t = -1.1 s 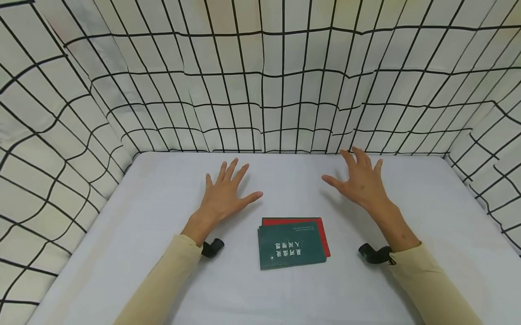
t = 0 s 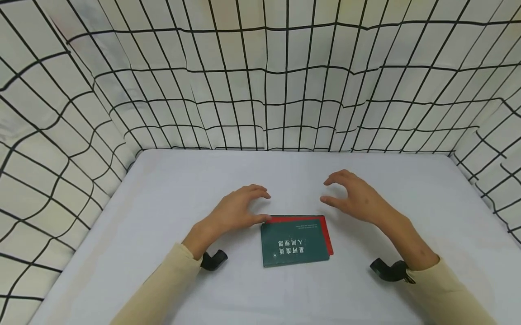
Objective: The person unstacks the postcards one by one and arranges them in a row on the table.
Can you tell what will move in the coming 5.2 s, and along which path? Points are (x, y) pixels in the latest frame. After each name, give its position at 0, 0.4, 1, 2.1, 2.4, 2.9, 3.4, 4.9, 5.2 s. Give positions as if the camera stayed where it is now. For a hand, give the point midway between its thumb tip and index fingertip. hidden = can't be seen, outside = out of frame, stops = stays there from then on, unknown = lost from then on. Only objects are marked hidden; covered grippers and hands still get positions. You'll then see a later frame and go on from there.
teal postcard with two lines of large white characters: (294, 243) (294, 243) (294, 243) (292, 240) (293, 236) (289, 226) (284, 213) (269, 193) (268, 191)
left hand: (260, 208) (264, 222) (272, 237) (272, 244) (272, 240) (267, 230) (260, 218) (245, 199) (241, 196)
right hand: (313, 193) (303, 214) (293, 236) (291, 243) (291, 240) (288, 233) (285, 218) (283, 185) (282, 185)

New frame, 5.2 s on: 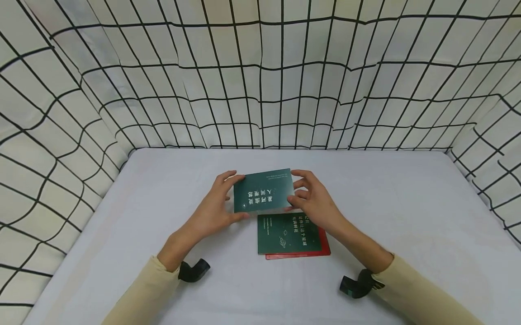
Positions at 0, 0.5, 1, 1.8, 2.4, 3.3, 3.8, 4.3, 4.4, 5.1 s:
teal postcard with two lines of large white characters: (264, 190) (257, 188) (246, 182) (232, 180) (222, 178) (206, 175) (203, 174) (199, 174) (198, 174) (189, 172)
left hand: (236, 196) (227, 193) (215, 188) (206, 183) (197, 181) (183, 179) (180, 178) (176, 178) (175, 177) (164, 181)
right hand: (278, 184) (272, 182) (262, 179) (249, 180) (239, 182) (222, 184) (219, 182) (214, 182) (213, 183) (203, 184)

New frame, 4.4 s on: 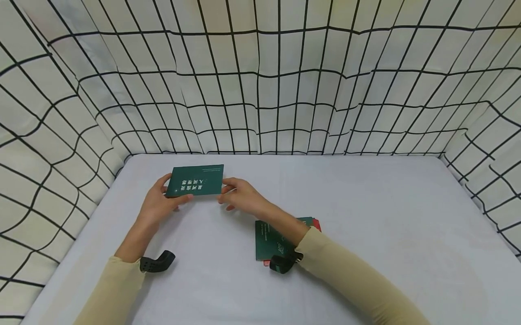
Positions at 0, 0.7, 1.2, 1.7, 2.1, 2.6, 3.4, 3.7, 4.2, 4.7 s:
teal postcard with two lines of large white characters: (195, 180) (186, 177) (177, 179) (171, 181) (168, 184) (164, 186) stops
left hand: (172, 183) (161, 186) (152, 189) (143, 191) (138, 191) (133, 191) (133, 191) (134, 192) (134, 190) (160, 183)
right hand: (210, 188) (201, 189) (191, 190) (184, 194) (181, 196) (177, 197) (174, 197) (173, 198) (180, 198) (197, 200)

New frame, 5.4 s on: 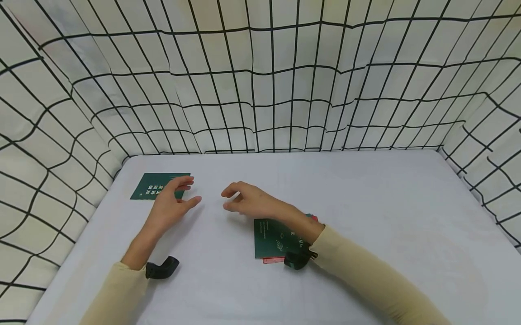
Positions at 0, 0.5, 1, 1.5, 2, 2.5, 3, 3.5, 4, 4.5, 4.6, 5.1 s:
left hand: (187, 188) (201, 191) (215, 197) (225, 205) (233, 210) (241, 217) (250, 223) (256, 231) (260, 237) stops
right hand: (214, 202) (226, 202) (245, 203) (256, 204) (262, 207) (271, 210) (280, 218) (282, 230) (280, 245) (281, 247) (281, 246) (282, 243)

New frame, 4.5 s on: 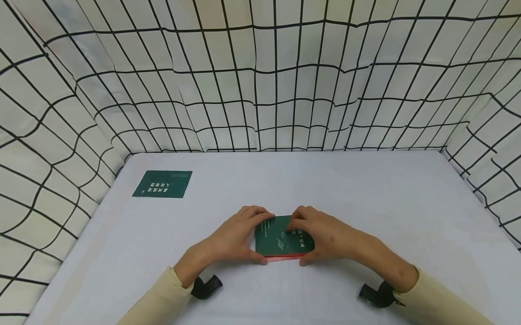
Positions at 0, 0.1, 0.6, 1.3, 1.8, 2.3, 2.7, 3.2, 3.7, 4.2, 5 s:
green postcard with three text lines and planet drawing: (287, 235) (286, 235) (286, 235) (284, 234) (283, 227) (281, 218) (277, 212) (276, 203) (274, 200) (272, 197) (268, 190)
left hand: (261, 237) (261, 236) (262, 236) (261, 236) (259, 230) (257, 221) (255, 219) (254, 213) (253, 211) (248, 203) (237, 196)
right hand: (282, 246) (282, 245) (283, 242) (283, 240) (281, 234) (280, 224) (281, 213) (284, 202) (281, 196) (280, 192) (277, 182)

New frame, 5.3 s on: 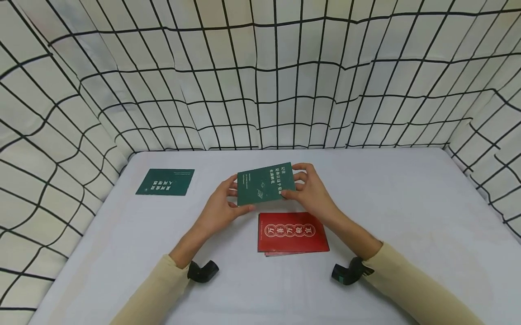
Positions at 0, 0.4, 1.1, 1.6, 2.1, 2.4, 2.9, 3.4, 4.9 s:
green postcard with three text lines and planet drawing: (265, 184) (258, 178) (243, 174) (238, 173) (231, 172) (231, 173) (228, 174) (221, 178) (215, 183)
left hand: (235, 190) (226, 185) (214, 180) (210, 180) (202, 180) (202, 180) (200, 182) (194, 183) (187, 182)
right hand: (276, 178) (267, 175) (252, 174) (249, 175) (244, 173) (245, 173) (243, 175) (235, 180) (228, 185)

